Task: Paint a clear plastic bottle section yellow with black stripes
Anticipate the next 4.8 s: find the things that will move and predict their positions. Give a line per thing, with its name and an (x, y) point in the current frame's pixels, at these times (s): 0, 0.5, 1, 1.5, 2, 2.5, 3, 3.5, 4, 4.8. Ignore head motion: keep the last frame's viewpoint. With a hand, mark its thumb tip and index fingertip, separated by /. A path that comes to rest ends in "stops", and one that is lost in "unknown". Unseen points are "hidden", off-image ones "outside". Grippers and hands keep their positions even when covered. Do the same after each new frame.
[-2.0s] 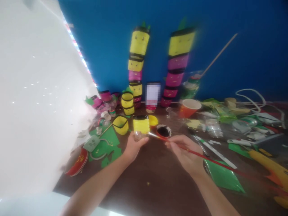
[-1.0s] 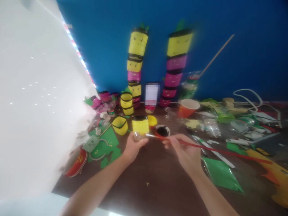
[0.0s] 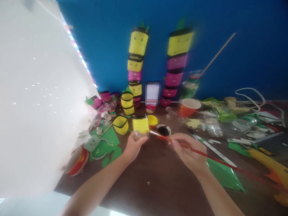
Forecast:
long red paintbrush: (202, 154) (203, 153) (187, 161) (196, 162) (197, 158) (197, 159) (197, 161) (190, 162) (205, 149) (207, 130)
left hand: (147, 137)/(142, 131) (147, 137)/(141, 131) (147, 137)/(139, 132) (146, 136)/(138, 131) (146, 136)/(135, 132) stops
right hand: (172, 140)/(170, 141) (177, 138)/(175, 139) (164, 144)/(162, 146) (166, 143)/(163, 145) (172, 141)/(169, 139) (168, 146)/(165, 144) (167, 146)/(164, 144) (166, 147)/(161, 146) (174, 131)/(172, 131) (175, 123)/(174, 125)

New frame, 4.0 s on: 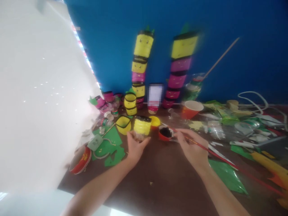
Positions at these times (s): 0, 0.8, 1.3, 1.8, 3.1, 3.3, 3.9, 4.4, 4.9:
long red paintbrush: (209, 151) (211, 132) (201, 156) (202, 157) (189, 164) (190, 163) (192, 161) (192, 164) (189, 163)
right hand: (177, 132)/(175, 132) (178, 124)/(177, 126) (170, 144)/(168, 143) (172, 144)/(170, 143) (168, 147)/(165, 152) unknown

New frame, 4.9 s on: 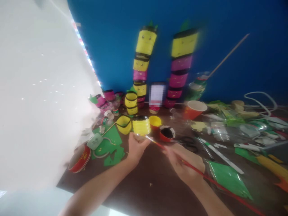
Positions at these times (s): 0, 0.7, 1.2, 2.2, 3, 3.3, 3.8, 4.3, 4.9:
long red paintbrush: (191, 166) (201, 163) (193, 166) (203, 121) (175, 73) (183, 70) (187, 70) (191, 68) (198, 67)
stack of magenta pots with a yellow top pot: (180, 71) (180, 71) (180, 71) (180, 71) (164, 76) (171, 76) (175, 74) (177, 71) (181, 69)
right hand: (171, 150)/(166, 151) (178, 148)/(173, 146) (172, 151)/(167, 151) (188, 115)/(181, 109) (156, 79)/(168, 70) (164, 76)/(178, 68) (167, 75)/(183, 66) (171, 74)/(189, 61) (179, 70)/(198, 59)

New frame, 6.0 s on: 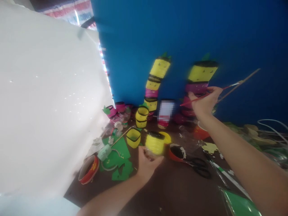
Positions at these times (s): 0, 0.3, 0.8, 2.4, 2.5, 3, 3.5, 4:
yellow-painted clear bottle section with black rim: (154, 146) (154, 147) (166, 167) stops
long red paintbrush: (207, 95) (213, 94) (210, 93) (217, 98) (216, 98) (218, 96) (214, 97) (215, 97)
stack of magenta pots with a yellow top pot: (194, 94) (195, 94) (198, 91) (201, 93) (201, 94) (202, 91) (202, 91) (200, 92)
left hand: (163, 156)/(149, 150) (163, 157)/(151, 149) (171, 189)/(162, 161) (191, 119)/(188, 114) (195, 116)/(187, 109) (192, 114)/(182, 107) unknown
right hand: (189, 95)/(207, 89) (189, 95)/(208, 89) (190, 92)/(209, 86) (200, 91)/(217, 88) (200, 91)/(216, 88) (202, 88)/(219, 87) (197, 90)/(214, 88) (198, 90)/(215, 87)

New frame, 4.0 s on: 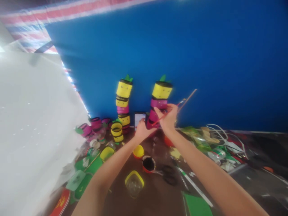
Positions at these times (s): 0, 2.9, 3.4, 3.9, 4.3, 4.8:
yellow-painted clear bottle section with black rim: (134, 184) (132, 181) (128, 165) (130, 166) stops
long red paintbrush: (167, 113) hidden (178, 206) (169, 213) outside outside
left hand: (157, 129)/(148, 121) (134, 200)/(123, 163) (132, 182)/(128, 172) (131, 185)/(127, 167) (129, 182)/(121, 162) (128, 181)/(120, 164)

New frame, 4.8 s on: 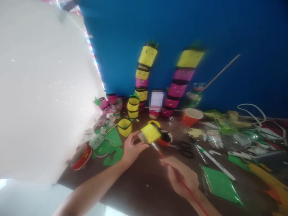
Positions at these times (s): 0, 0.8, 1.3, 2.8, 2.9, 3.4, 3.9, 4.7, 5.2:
long red paintbrush: (180, 180) (180, 179) (184, 178) (184, 178) (183, 177) (184, 177) (186, 175) (179, 178) (176, 178)
right hand: (170, 165)/(163, 162) (172, 165)/(164, 163) (176, 165)/(168, 162) (175, 161)/(166, 159) (174, 160)/(166, 158) (176, 160)/(167, 159) (182, 162)/(172, 160) (168, 163)/(164, 162) (166, 163)/(161, 161)

